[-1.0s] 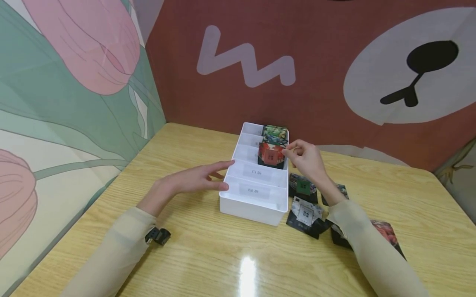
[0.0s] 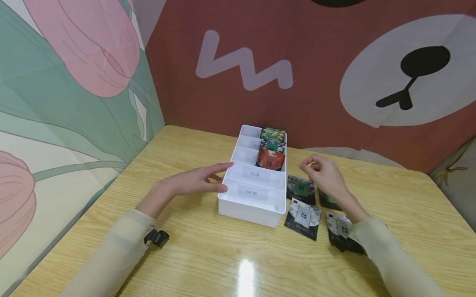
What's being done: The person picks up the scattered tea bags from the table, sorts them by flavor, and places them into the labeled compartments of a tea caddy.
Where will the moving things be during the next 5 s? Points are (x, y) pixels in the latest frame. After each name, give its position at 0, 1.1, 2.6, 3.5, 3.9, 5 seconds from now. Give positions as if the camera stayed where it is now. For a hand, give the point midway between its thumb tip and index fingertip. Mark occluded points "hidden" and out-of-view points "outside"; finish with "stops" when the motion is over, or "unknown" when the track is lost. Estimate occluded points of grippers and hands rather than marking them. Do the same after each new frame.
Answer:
red and black tea bag: (383, 236) (383, 236) (380, 242) (378, 220) (368, 198) (308, 157)
right hand: (302, 165) (343, 195) (384, 233) (398, 215) (390, 193) (328, 149)

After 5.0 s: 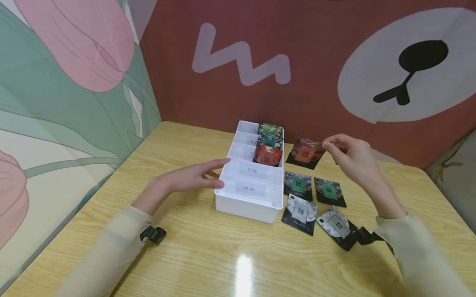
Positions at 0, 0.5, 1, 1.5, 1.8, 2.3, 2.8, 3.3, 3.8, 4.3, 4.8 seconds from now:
red and black tea bag: (306, 153) (287, 143) (271, 145) (262, 152) (262, 155) (266, 157) stops
right hand: (325, 145) (307, 135) (286, 134) (275, 143) (274, 146) (281, 149) (293, 161) (300, 174) (308, 191) (316, 203) (316, 210)

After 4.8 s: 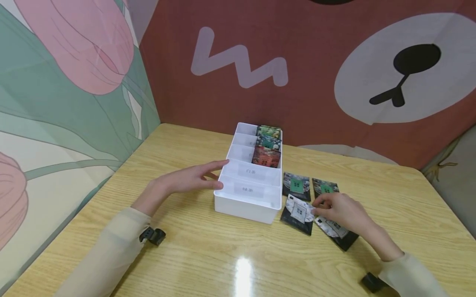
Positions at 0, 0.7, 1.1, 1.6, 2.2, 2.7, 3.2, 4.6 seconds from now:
white and black tea bag: (298, 214) (297, 212) (299, 203) (300, 177) (292, 160) (272, 158) (256, 165) (264, 174)
right hand: (314, 210) (316, 203) (319, 194) (322, 169) (302, 146) (282, 143) (264, 151) (289, 171)

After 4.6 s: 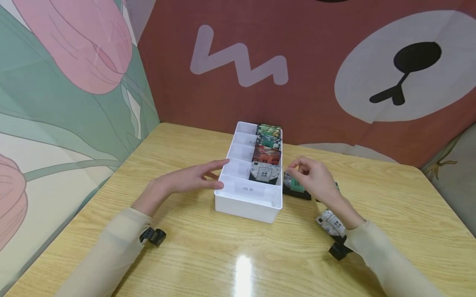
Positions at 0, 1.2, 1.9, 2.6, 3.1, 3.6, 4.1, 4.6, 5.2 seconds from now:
white and black tea bag: (334, 225) (334, 225) (334, 225) (334, 225) (338, 231) (338, 231) (334, 234) (330, 235) (321, 229)
right hand: (290, 171) (320, 197) (336, 210) (338, 219) (341, 226) (339, 224) (338, 218) (333, 219) (334, 213)

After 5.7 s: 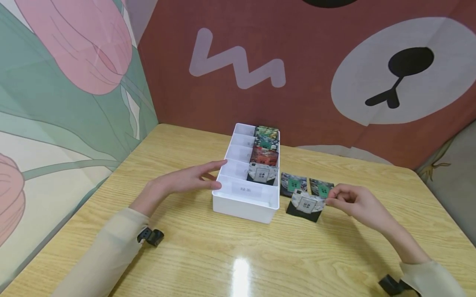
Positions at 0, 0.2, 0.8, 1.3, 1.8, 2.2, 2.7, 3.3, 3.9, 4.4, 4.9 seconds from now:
white and black tea bag: (306, 205) (305, 195) (296, 167) (276, 158) (262, 162) (262, 171) (260, 175) stops
right hand: (330, 201) (329, 192) (322, 165) (301, 154) (283, 156) (276, 163) (286, 157) (298, 165) (305, 175) (307, 183) (309, 178)

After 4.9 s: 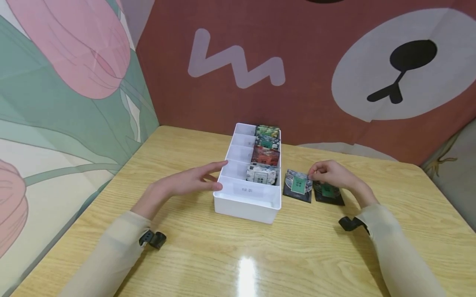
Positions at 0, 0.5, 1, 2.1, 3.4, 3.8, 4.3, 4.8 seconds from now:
green and black tea bag: (298, 186) (300, 183) (302, 163) (265, 176) (261, 192) stops
right hand: (311, 177) (313, 170) (321, 154) (283, 162) (278, 184) (295, 176) (316, 173) (332, 179)

